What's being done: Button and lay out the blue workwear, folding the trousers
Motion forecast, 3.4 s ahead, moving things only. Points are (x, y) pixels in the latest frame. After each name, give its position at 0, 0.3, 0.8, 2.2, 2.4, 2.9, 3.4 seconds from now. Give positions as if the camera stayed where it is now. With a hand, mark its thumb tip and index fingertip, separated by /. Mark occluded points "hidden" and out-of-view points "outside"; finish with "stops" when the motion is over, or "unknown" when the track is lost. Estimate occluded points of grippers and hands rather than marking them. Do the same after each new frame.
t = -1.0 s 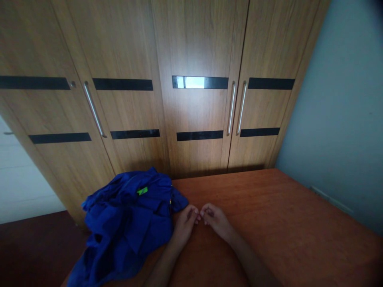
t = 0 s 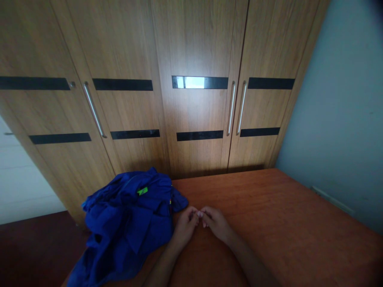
blue work jacket: (142, 211) (142, 211) (142, 211) (139, 215) (139, 216) (154, 199) (208, 220)
left hand: (200, 211)/(200, 219) (200, 212)/(200, 218) (201, 213)/(200, 218) (129, 192)/(114, 184) (122, 196)/(120, 191) (135, 192)/(135, 183) (205, 235)/(207, 220)
right hand: (200, 212)/(200, 222) (200, 213)/(199, 219) (199, 214)/(199, 218) (202, 218)/(199, 217) (202, 218)/(199, 218) (209, 197)/(202, 192) (240, 202)/(234, 204)

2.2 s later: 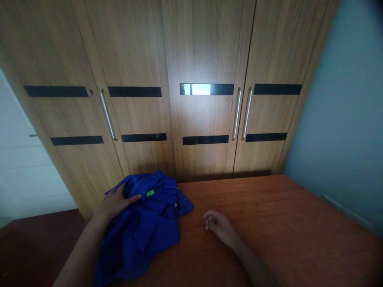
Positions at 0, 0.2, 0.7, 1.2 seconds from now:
blue work jacket: (147, 215) (147, 216) (162, 200) (213, 224)
left hand: (138, 192)/(125, 184) (132, 196)/(130, 191) (147, 192)/(147, 184) (210, 238)/(213, 223)
right hand: (207, 221)/(204, 220) (207, 222)/(204, 221) (215, 201)/(208, 195) (246, 207)/(240, 209)

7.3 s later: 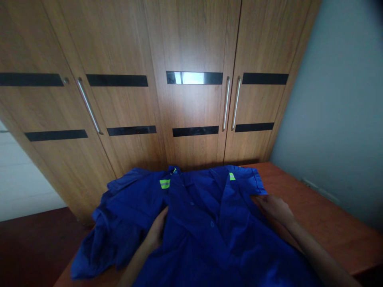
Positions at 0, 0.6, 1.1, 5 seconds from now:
blue work jacket: (206, 235) (203, 235) (198, 228) (204, 234)
left hand: (176, 204)/(182, 202) (156, 178)/(154, 176) (143, 175)/(139, 174) (201, 237)/(204, 236)

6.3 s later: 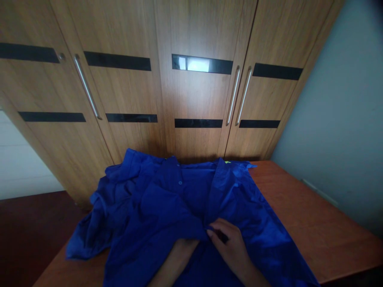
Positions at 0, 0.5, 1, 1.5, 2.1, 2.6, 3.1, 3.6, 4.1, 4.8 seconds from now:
left hand: (203, 238)/(207, 236) (198, 239)/(205, 234) (195, 240)/(206, 241) (199, 256)/(206, 264) (187, 237)/(195, 237) (177, 226)/(188, 216) (185, 209)/(187, 207) (199, 192)/(201, 192) (197, 208)/(201, 208) (196, 204)/(199, 204)
right hand: (210, 230)/(207, 234) (212, 234)/(206, 231) (213, 238)/(207, 236) (209, 206)/(208, 208) (205, 200)/(209, 192) (209, 204)/(208, 191) (216, 205)/(218, 199) (217, 206)/(212, 210) (217, 202)/(212, 199) (213, 201)/(210, 201)

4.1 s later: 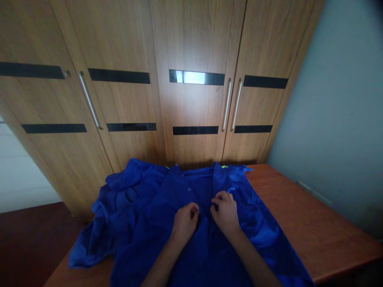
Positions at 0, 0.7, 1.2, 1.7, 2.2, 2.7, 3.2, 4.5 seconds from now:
left hand: (196, 212)/(200, 212) (195, 208)/(198, 208) (193, 204)/(196, 202) (197, 213)/(202, 212) (197, 213)/(202, 213) (197, 213)/(201, 213) (199, 215)/(204, 217) (202, 213)/(205, 212)
right hand: (215, 205)/(211, 203) (211, 204)/(209, 205) (212, 203)/(209, 200) (208, 216)/(202, 211) (207, 219)/(202, 211) (208, 221)/(202, 212) (207, 225)/(202, 212) (208, 209)/(211, 218)

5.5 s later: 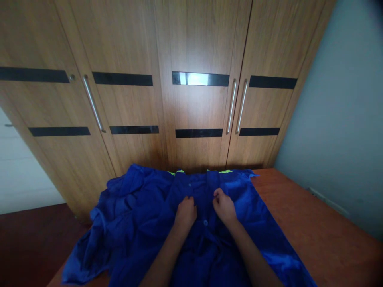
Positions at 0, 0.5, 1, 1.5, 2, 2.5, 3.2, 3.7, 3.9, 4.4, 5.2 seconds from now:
left hand: (194, 207)/(195, 205) (191, 204)/(193, 204) (194, 199)/(194, 200) (198, 196)/(197, 195) (202, 198)/(203, 197) (201, 199)/(204, 197) (200, 199)/(203, 199) (202, 197)/(200, 198) (202, 198)/(200, 199) (201, 199)/(201, 199) (198, 204)/(202, 201)
right hand: (218, 198)/(214, 196) (214, 205)/(208, 205) (209, 205)/(208, 203) (211, 194)/(210, 189) (209, 194)/(207, 190) (205, 195)/(206, 194) (200, 203)/(203, 198) (202, 206)/(199, 201) (202, 203)/(200, 200) (203, 197)/(203, 200) (203, 199)/(205, 205)

